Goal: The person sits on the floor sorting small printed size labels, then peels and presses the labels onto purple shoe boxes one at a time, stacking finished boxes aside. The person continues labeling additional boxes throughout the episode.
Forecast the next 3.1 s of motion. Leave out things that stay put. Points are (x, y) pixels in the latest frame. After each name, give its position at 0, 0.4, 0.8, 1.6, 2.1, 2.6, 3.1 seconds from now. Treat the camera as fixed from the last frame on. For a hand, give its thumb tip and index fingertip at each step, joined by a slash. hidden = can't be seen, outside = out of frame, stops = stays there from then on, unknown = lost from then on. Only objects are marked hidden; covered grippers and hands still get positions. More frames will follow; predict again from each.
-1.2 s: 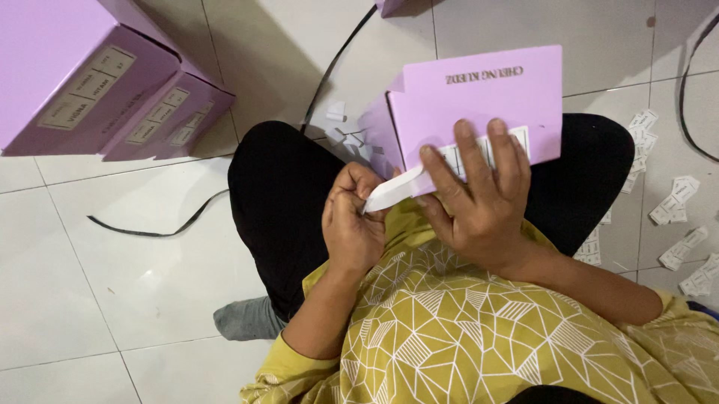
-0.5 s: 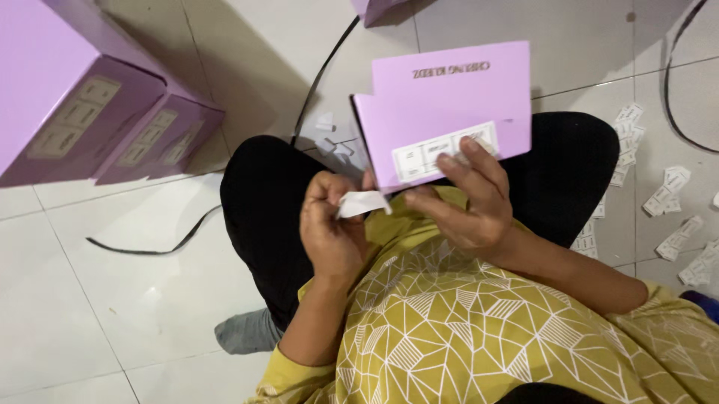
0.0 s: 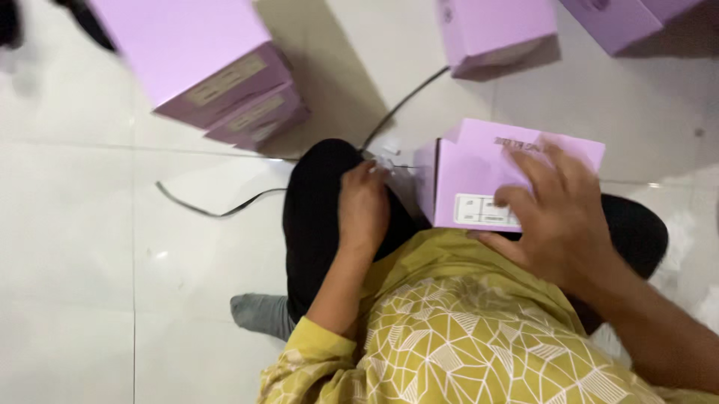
purple shoe box with white label: (506, 182) (500, 132) outside outside outside outside outside
white label backing paper: (382, 167) (405, 153) stops
left hand: (382, 186)/(387, 172) (386, 173)/(368, 140) (223, 95)/(139, 16) outside outside outside (153, 85)/(12, 65)
right hand: (481, 231)/(501, 189) (516, 170)/(500, 71) outside outside (268, 19)/outside (308, 28)/outside (554, 31)/outside

